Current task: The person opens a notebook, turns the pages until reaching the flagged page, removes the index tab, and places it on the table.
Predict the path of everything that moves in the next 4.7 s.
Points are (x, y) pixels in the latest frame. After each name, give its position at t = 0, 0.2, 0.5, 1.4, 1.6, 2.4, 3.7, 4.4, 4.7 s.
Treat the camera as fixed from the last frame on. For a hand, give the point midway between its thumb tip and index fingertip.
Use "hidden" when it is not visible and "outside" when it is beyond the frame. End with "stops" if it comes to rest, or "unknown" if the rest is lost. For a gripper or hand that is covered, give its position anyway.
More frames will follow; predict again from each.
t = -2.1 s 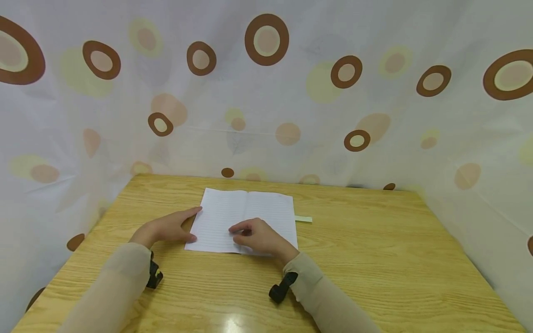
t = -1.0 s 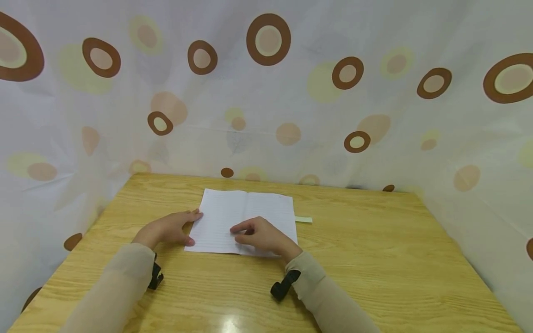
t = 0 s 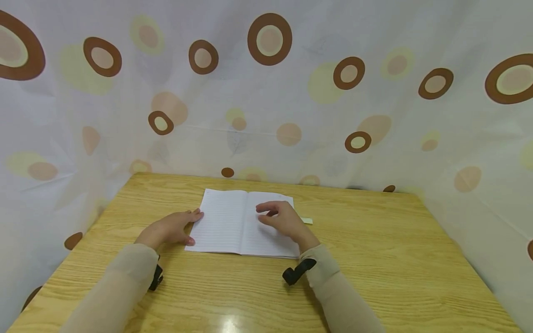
right hand: (266, 212) (271, 209) (278, 206) (294, 202) (296, 203) (298, 207) (299, 213) (298, 205) (298, 203)

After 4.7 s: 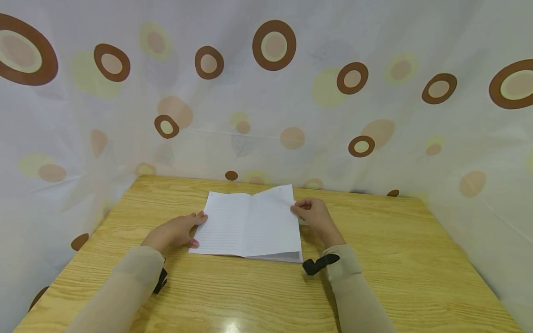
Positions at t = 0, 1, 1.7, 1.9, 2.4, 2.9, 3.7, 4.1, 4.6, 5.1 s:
right hand: (301, 206) (299, 201) (296, 199) (293, 200) (289, 198) (281, 200) (268, 211) (265, 213) (262, 212) (256, 219)

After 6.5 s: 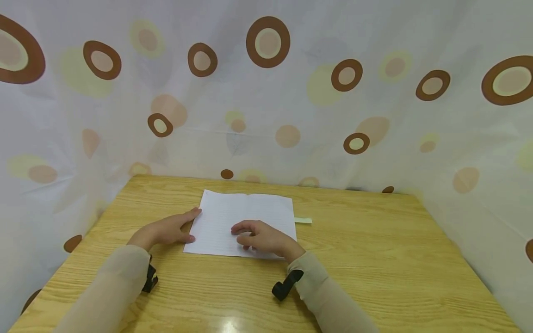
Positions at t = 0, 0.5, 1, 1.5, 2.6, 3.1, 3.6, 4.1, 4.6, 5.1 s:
right hand: (244, 233) (245, 231) (251, 224) (260, 219) (278, 210) (284, 208) (290, 208) (293, 209) stops

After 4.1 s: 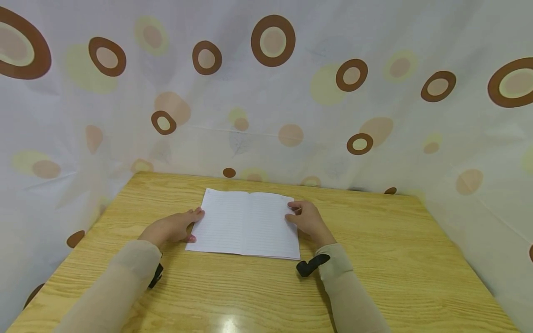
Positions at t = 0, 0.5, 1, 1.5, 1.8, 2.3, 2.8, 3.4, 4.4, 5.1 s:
right hand: (296, 209) (297, 210) (297, 211) (299, 213) (300, 209) (300, 205) (298, 202) (295, 198) (287, 198) (283, 200)

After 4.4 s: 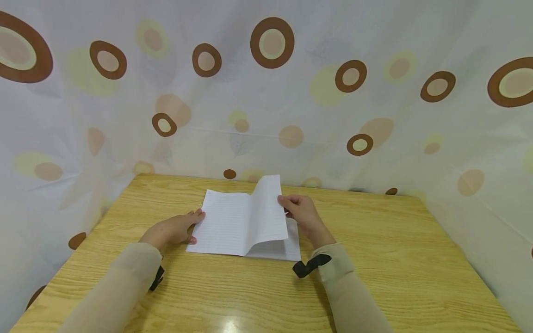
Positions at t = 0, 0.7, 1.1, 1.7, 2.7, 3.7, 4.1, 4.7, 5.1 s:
right hand: (287, 199) (283, 201) (283, 199) (282, 198) (279, 199) (270, 203) (267, 206) (260, 212) (258, 215)

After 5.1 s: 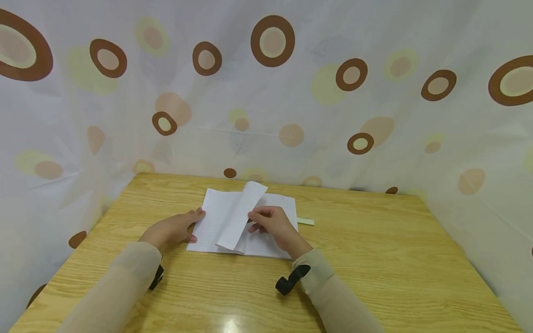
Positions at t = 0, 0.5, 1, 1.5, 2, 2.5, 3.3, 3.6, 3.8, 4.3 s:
left hand: (215, 224) (214, 223) (213, 216) (214, 212) (215, 218) stops
right hand: (258, 214) (255, 216) (251, 223) (249, 228) (246, 233) stops

